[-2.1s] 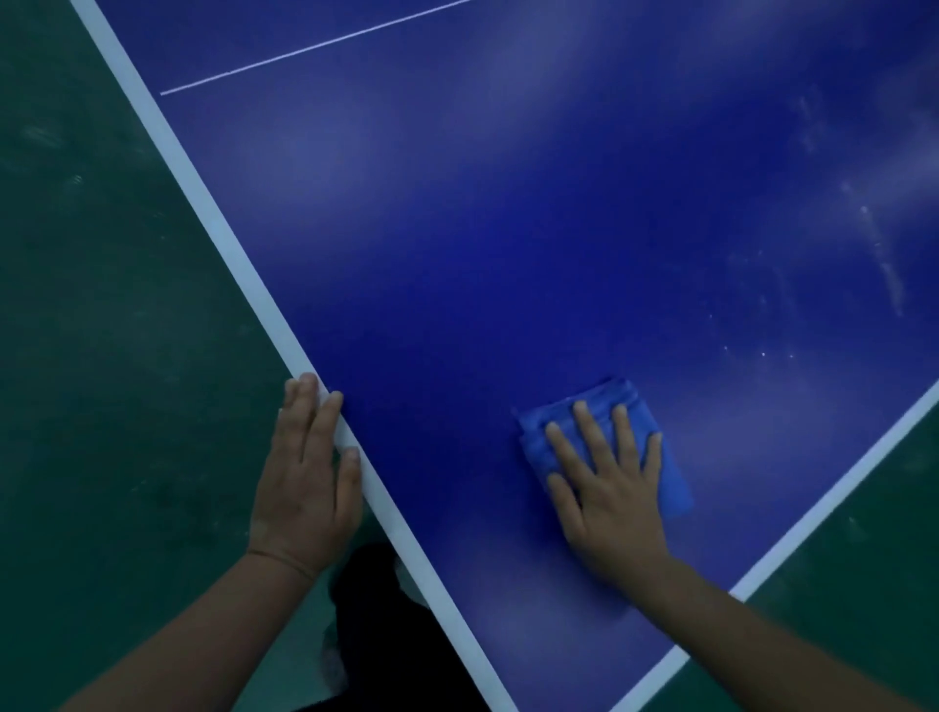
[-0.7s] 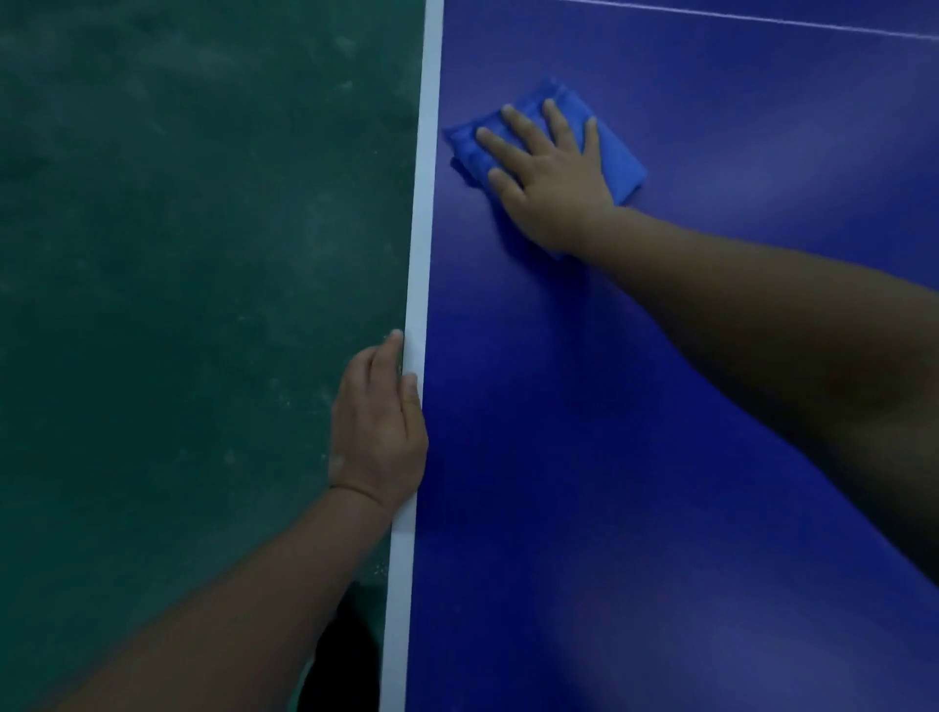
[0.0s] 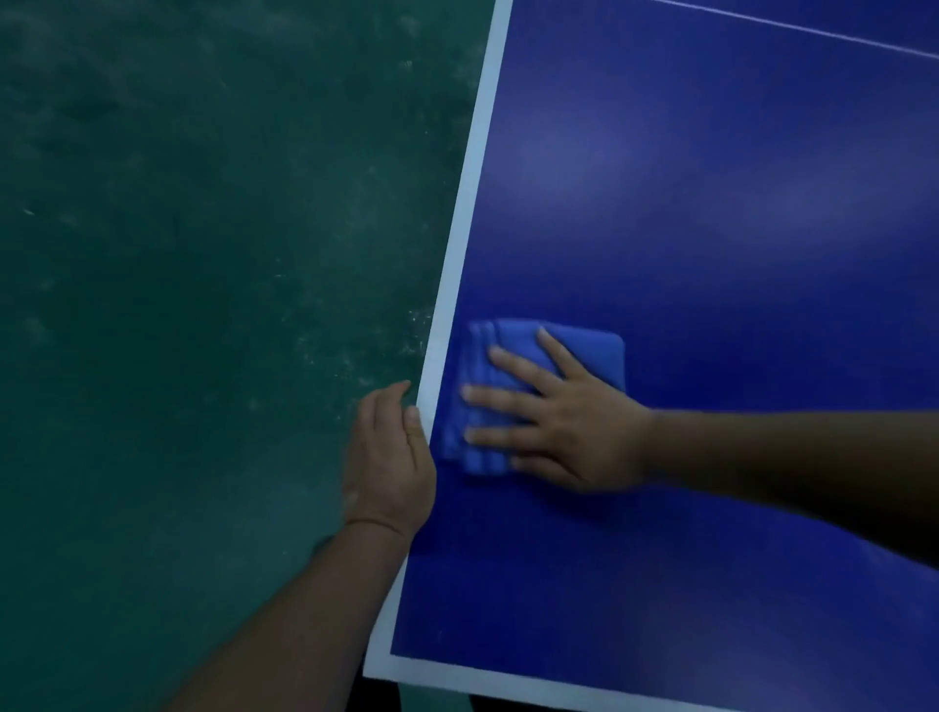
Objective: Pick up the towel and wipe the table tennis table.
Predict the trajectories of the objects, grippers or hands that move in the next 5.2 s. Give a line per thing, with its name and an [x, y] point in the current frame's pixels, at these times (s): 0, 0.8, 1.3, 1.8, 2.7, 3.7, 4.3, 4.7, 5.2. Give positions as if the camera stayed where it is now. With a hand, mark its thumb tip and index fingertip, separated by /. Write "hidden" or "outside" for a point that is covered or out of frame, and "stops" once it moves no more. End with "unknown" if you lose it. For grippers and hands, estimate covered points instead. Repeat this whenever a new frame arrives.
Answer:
folded blue towel: [540, 399] [563, 419] [590, 450] [570, 539] [779, 676] [729, 519] [875, 682] [753, 627] [900, 670]
left hand: [406, 407]/[400, 387] [410, 410]/[409, 373] [403, 485]/[401, 436] [403, 480]/[402, 437] [436, 590]/[437, 525] [508, 648]/[489, 563] [510, 642]/[484, 563] [619, 690]/[589, 606] [705, 663]/[659, 578]
right hand: [508, 451]/[464, 418] [501, 425]/[500, 372] [534, 438]/[541, 383] [507, 537]/[513, 478] [726, 625]/[755, 573] [677, 481]/[704, 434] [821, 630]/[855, 585] [693, 622]/[699, 555] [838, 630]/[862, 573]

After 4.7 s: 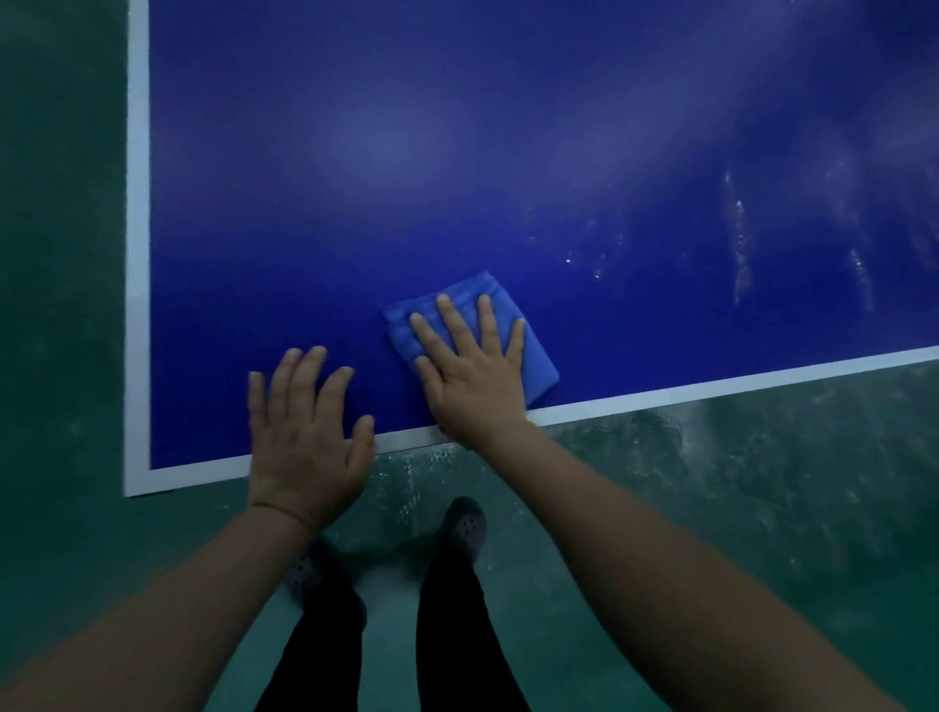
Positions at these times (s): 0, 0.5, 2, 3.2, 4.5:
folded blue towel: [471, 349] [583, 348] [660, 329] [531, 196] [739, 333]
left hand: [361, 418]/[336, 375] [448, 393]/[401, 346] stops
right hand: [422, 359]/[421, 312] [538, 337]/[546, 292] [618, 320]/[618, 285] [493, 199]/[491, 164] [701, 314]/[714, 284]

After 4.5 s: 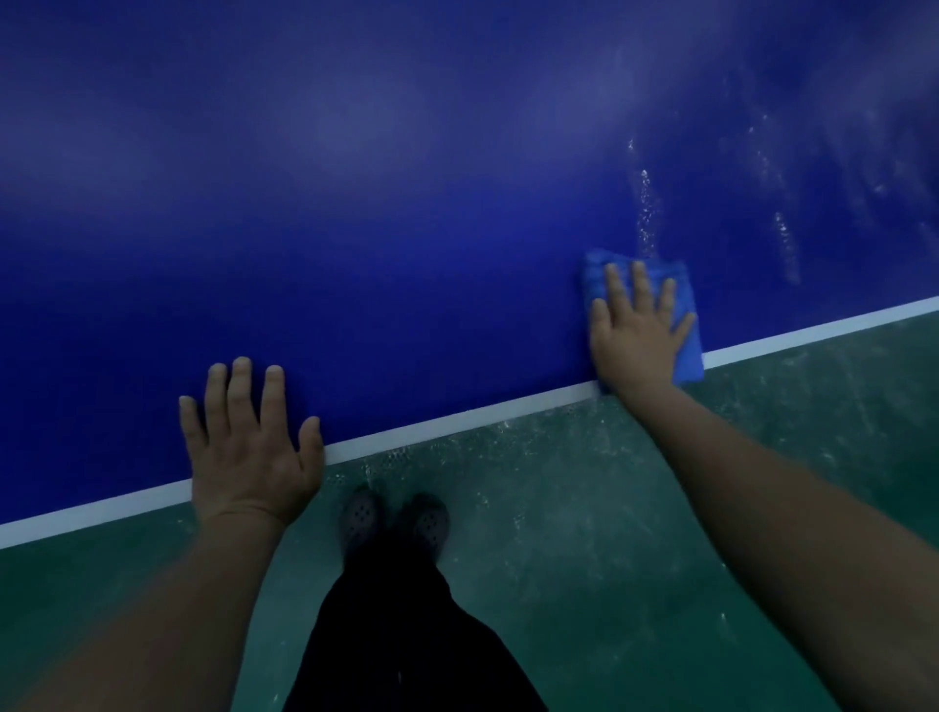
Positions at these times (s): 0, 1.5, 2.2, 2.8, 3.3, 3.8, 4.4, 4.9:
folded blue towel: [643, 320] [645, 311] [727, 215] [610, 179] [589, 47] outside outside outside
left hand: [306, 416]/[261, 375] [519, 353]/[474, 314] [519, 357]/[475, 317] [511, 221]/[472, 193] [515, 72]/[462, 42] [505, 92]/[461, 61] [498, 101]/[457, 71] [499, 99]/[457, 70]
right hand: [600, 303]/[616, 267] [607, 332]/[592, 294] [687, 206]/[690, 174] [579, 203]/[559, 178] [563, 69]/[542, 46] outside outside outside

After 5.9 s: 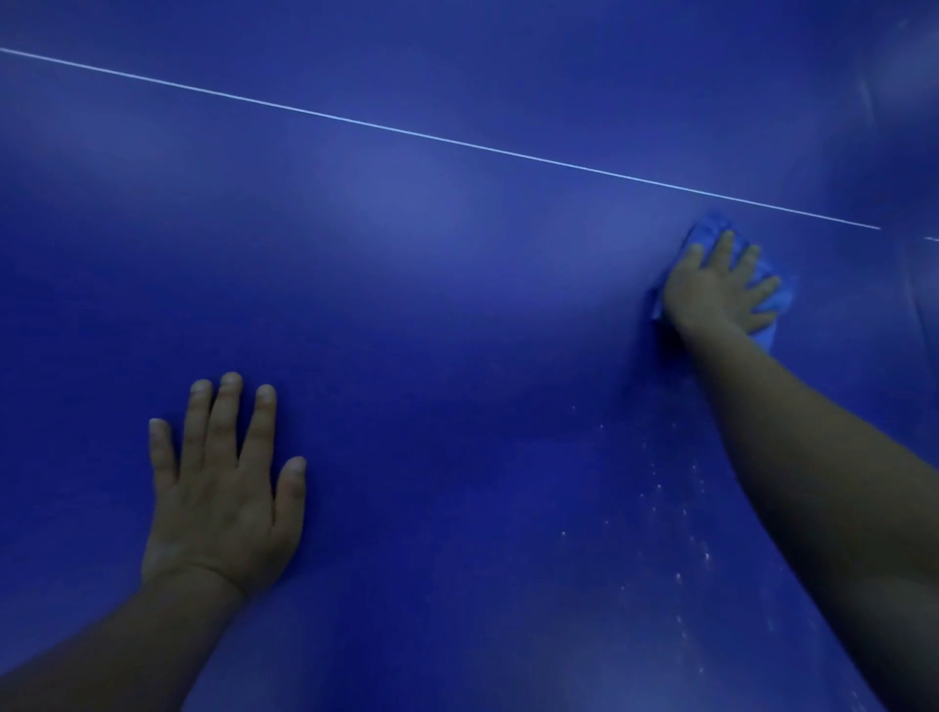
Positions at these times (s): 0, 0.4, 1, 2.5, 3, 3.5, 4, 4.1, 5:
folded blue towel: [723, 289] [607, 331] [639, 325] [639, 441] [707, 571] outside outside outside outside
left hand: [292, 453]/[254, 392] [291, 452]/[251, 390] [289, 452]/[252, 388] [294, 453]/[253, 384] outside/[282, 671] outside outside outside outside
right hand: [700, 248]/[732, 239] [558, 321]/[566, 275] [596, 310]/[600, 265] [588, 462]/[573, 410] [653, 553]/[650, 491] [708, 682]/[719, 614] outside/[760, 709] outside outside

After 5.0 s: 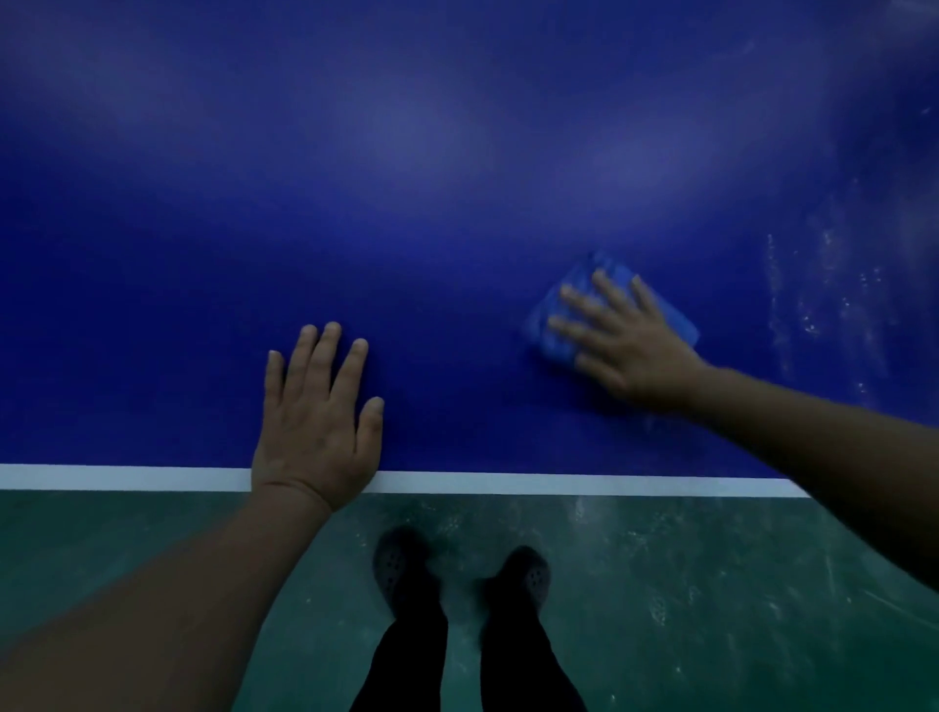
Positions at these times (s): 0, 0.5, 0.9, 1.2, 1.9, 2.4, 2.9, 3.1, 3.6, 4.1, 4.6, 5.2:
folded blue towel: [610, 326] [623, 430] [581, 434] [762, 461] [591, 311] [708, 416] [722, 424] [713, 432] [736, 387] [732, 190] [707, 101] [777, 55]
left hand: [373, 395]/[350, 343] [370, 393]/[350, 342] [375, 396]/[350, 342] [505, 447]/[486, 385] [553, 443]/[527, 381] [552, 445]/[528, 388] [554, 446]/[528, 389] [555, 444]/[529, 389] [580, 408]/[552, 360] [633, 160]/[593, 129] [635, 140]/[601, 110] [629, 144]/[596, 113]
right hand: [571, 351]/[549, 314] [574, 428]/[572, 379] [530, 435]/[532, 387] [731, 420]/[763, 394] [545, 298]/[551, 254] [671, 380]/[695, 343] [682, 393]/[697, 353] [666, 431]/[662, 386] [700, 401]/[679, 362] [708, 211]/[674, 190] [679, 115]/[651, 94] [754, 24]/[769, 7]

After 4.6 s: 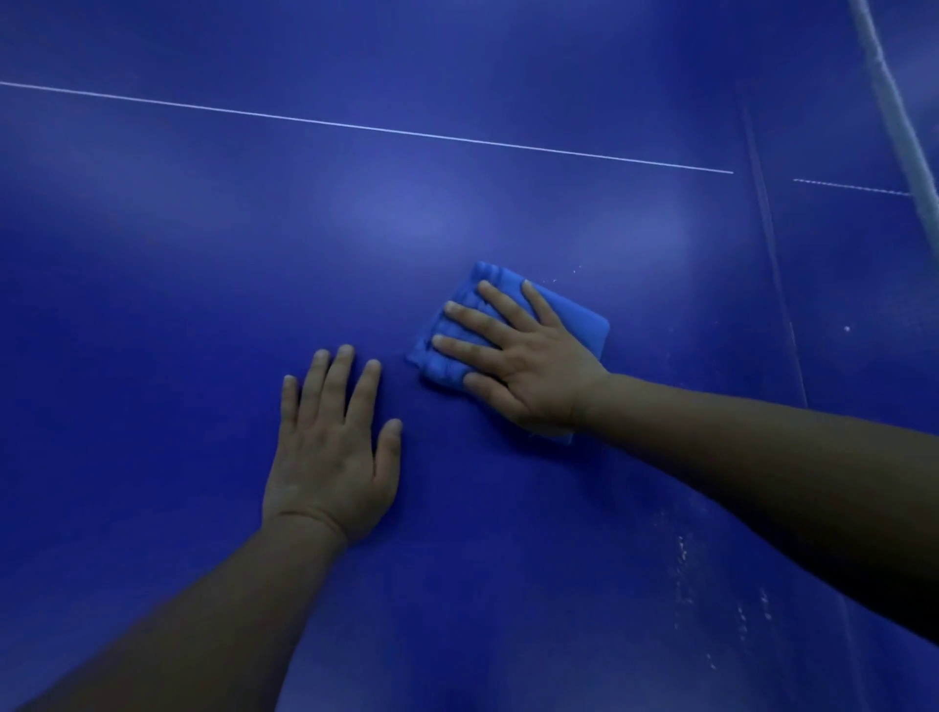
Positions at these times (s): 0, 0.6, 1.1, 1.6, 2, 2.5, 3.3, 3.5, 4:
folded blue towel: [511, 346] [629, 264] [611, 293] [666, 246] [624, 192] [634, 303] [618, 358] [637, 536] [659, 702]
right hand: [467, 370]/[442, 334] [590, 233]/[617, 206] [565, 264]/[593, 230] [637, 207]/[667, 188] [578, 168]/[593, 139] [587, 323]/[569, 288] [572, 386]/[549, 342] [608, 596]/[561, 549] outside/[588, 635]

